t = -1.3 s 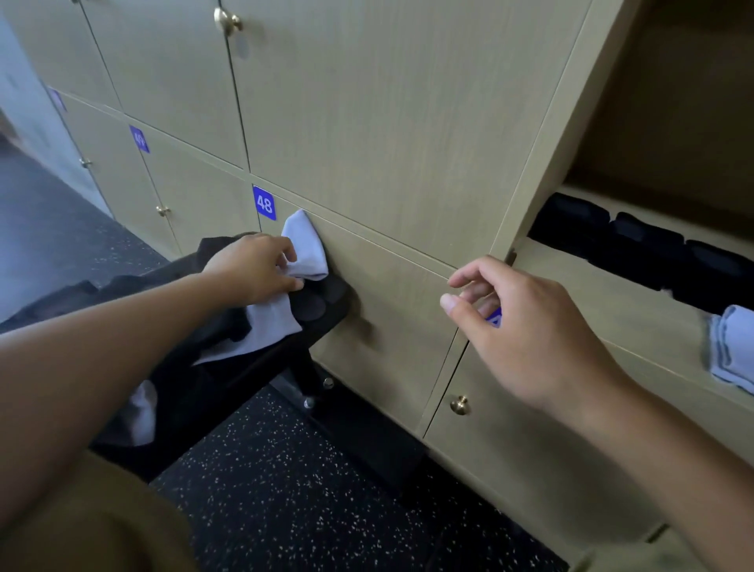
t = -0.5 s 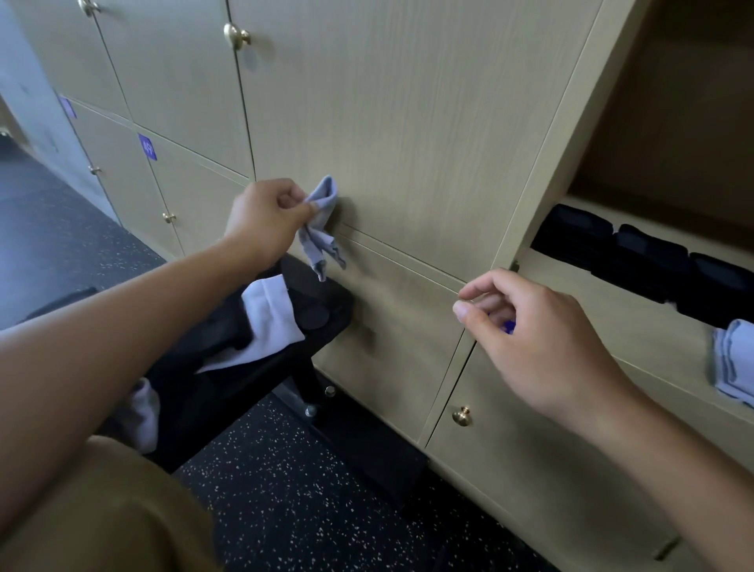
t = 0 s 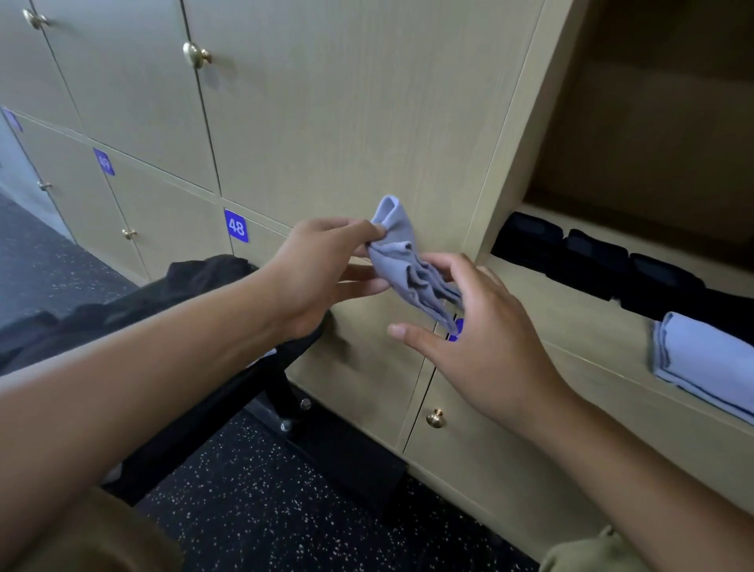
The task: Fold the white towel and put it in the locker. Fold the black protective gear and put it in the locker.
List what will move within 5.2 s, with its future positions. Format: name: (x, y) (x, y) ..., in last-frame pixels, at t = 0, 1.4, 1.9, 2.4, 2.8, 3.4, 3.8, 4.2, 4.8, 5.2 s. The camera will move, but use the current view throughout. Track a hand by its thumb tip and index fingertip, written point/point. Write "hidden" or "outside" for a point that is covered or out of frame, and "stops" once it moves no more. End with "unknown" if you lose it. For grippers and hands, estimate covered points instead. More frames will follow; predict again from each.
white towel: (406, 262) (589, 318) (704, 323) outside outside outside outside outside (747, 369) (702, 353)
left hand: (382, 228)/(390, 244) (483, 312)/(494, 283) (588, 323)/(581, 269) (707, 338)/(694, 306) (704, 349)/(685, 318) (715, 368)/(694, 328) (706, 360)/(680, 326) (683, 344)/(666, 328) (463, 316)/(460, 313) (354, 263)/(347, 261)
right hand: (389, 326)/(412, 264) (559, 303)/(582, 273) (652, 322)/(646, 285) outside outside outside outside (745, 348)/(735, 335) (722, 346)/(704, 324) (533, 327)/(525, 315)

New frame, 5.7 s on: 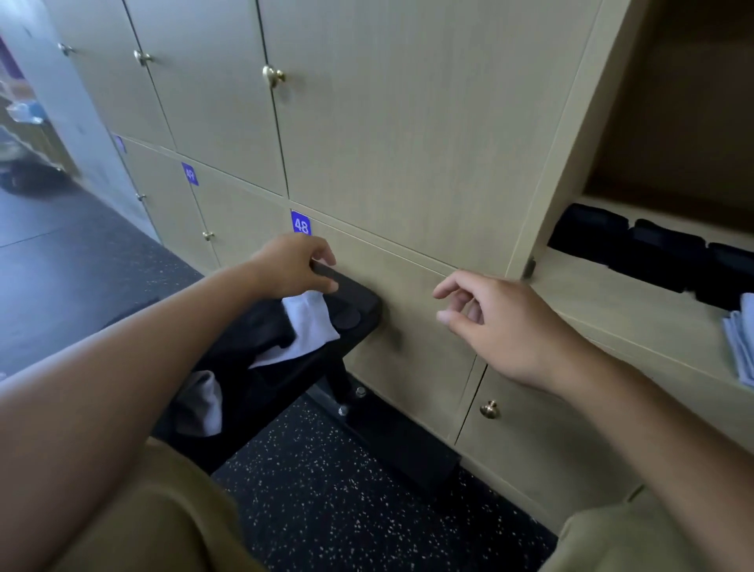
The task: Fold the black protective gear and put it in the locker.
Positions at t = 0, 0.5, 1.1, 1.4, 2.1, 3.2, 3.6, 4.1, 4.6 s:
black protective sleeve: (324, 272) (324, 272) (296, 272) (302, 232) (390, 240) (449, 294) (462, 304) (458, 302) (488, 318)
black velcro strap: (344, 315) (344, 315) (353, 321) (357, 285) (472, 268) (616, 308) (605, 291) (617, 288) (708, 248)
left hand: (334, 287)/(329, 267) (305, 295)/(287, 266) (288, 271)/(284, 275) (294, 229)/(289, 241) (387, 227)/(372, 239) (448, 273)/(436, 282) (458, 282)/(446, 291) (452, 282)/(440, 295) (478, 291)/(477, 306)
right hand: (440, 308)/(434, 297) (383, 337)/(382, 317) (355, 318)/(363, 306) (382, 280)/(382, 275) (521, 260)/(513, 255) (668, 306)/(702, 280) (570, 342)/(588, 287) (518, 293)/(543, 268) (522, 269)/(520, 279)

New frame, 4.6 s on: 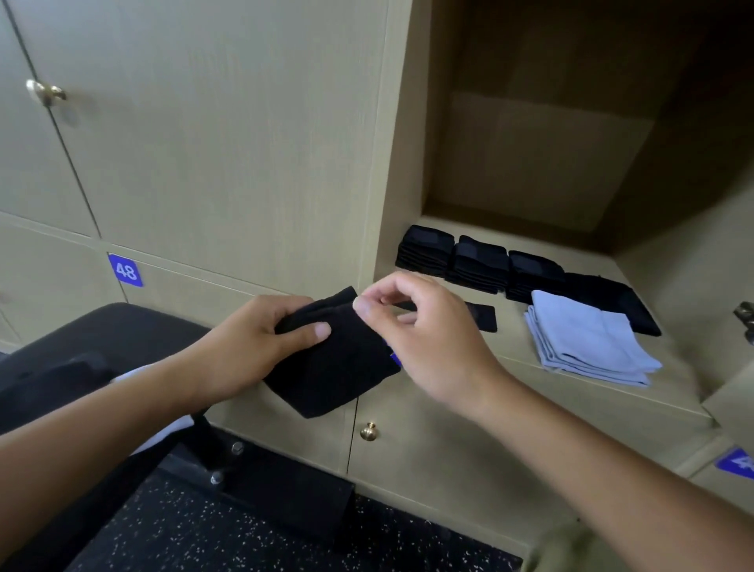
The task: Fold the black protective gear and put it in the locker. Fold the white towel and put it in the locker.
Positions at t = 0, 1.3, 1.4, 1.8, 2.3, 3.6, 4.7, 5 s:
black protective sleeve: (332, 356) (459, 378) (491, 354) (617, 259) (629, 254) (609, 292) (614, 300) (614, 300)
left hand: (326, 326)/(329, 341) (440, 307)/(406, 346) (443, 331)/(416, 360) (429, 368)/(424, 380) (432, 374)/(428, 388) (419, 395)/(413, 404) (367, 345)/(353, 354) (296, 328)/(287, 335)
right hand: (358, 301)/(360, 310) (466, 333)/(492, 307) (501, 311)/(519, 300) (641, 246)/(626, 224) (653, 247)/(640, 224) (591, 291)/(590, 271) (473, 287)/(467, 287) (381, 342)/(378, 337)

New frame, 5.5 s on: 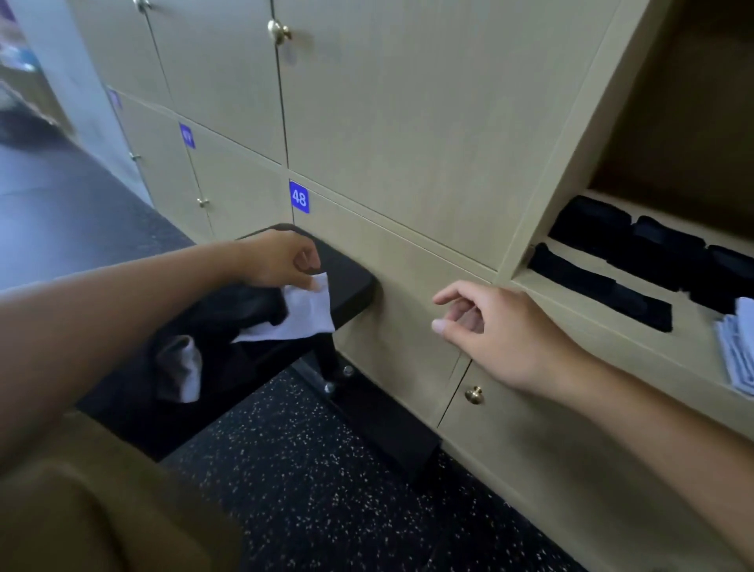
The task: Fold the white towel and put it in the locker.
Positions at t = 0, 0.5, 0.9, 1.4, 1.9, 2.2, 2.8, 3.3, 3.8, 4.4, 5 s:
white towel: (302, 313) (305, 305) (315, 232) (281, 171) (298, 125) (340, 154) (456, 214) (543, 246) (611, 262) (615, 272) (585, 276)
left hand: (318, 285)/(313, 274) (309, 284)/(306, 275) (306, 203)/(297, 203) (253, 113)/(244, 107) (256, 46)/(242, 56) (285, 75)/(284, 81) (394, 151)/(388, 145) (516, 214)/(513, 213) (577, 189)/(600, 231) (573, 195)/(559, 195) (556, 254)/(519, 263)
right hand: (434, 319)/(435, 303) (425, 317)/(424, 306) (410, 300)/(407, 293) (380, 311)/(383, 297) (356, 261)/(382, 227) (383, 255)/(387, 251) (522, 233)/(515, 231) (539, 230)/(535, 229) (597, 210)/(565, 244) (627, 289)/(595, 246) (600, 246)/(583, 238)

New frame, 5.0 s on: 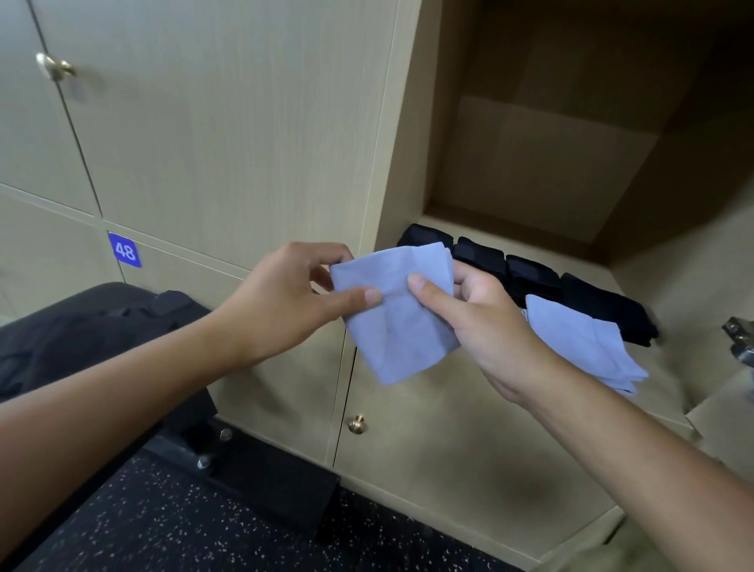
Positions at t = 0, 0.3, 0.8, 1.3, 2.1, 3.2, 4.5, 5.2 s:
white towel: (398, 311) (400, 307) (470, 270) (451, 275) (390, 310) (490, 301) (570, 332) (570, 330)
left hand: (380, 291)/(352, 302) (376, 273)/(339, 294) (449, 379)/(464, 307) (424, 329)/(420, 268) (365, 285)/(348, 246) (456, 299)/(436, 285) (559, 334)/(541, 312) (547, 299)/(532, 289)
right hand: (414, 277)/(403, 271) (424, 273)/(408, 273) (493, 266)/(476, 267) (482, 269)/(473, 274) (435, 271)/(435, 281) (545, 273)/(556, 257) (608, 342)/(602, 324) (603, 325)/(608, 317)

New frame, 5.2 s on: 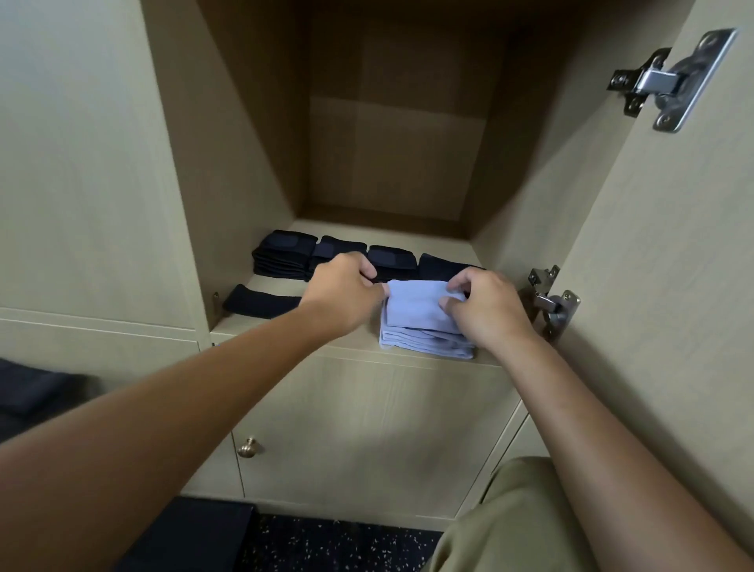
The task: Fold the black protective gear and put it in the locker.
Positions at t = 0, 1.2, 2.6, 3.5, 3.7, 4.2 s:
white towel: (422, 307) (322, 324) stops
black velcro strap: hidden outside outside outside outside (83, 330)
left hand: (385, 283)/(374, 277) outside outside outside outside (59, 364)/(61, 307)
right hand: (442, 297)/(447, 288) (96, 400)/(110, 393) outside/(8, 367) (44, 347)/(38, 347) (52, 338)/(37, 339) (150, 312)/(140, 305)

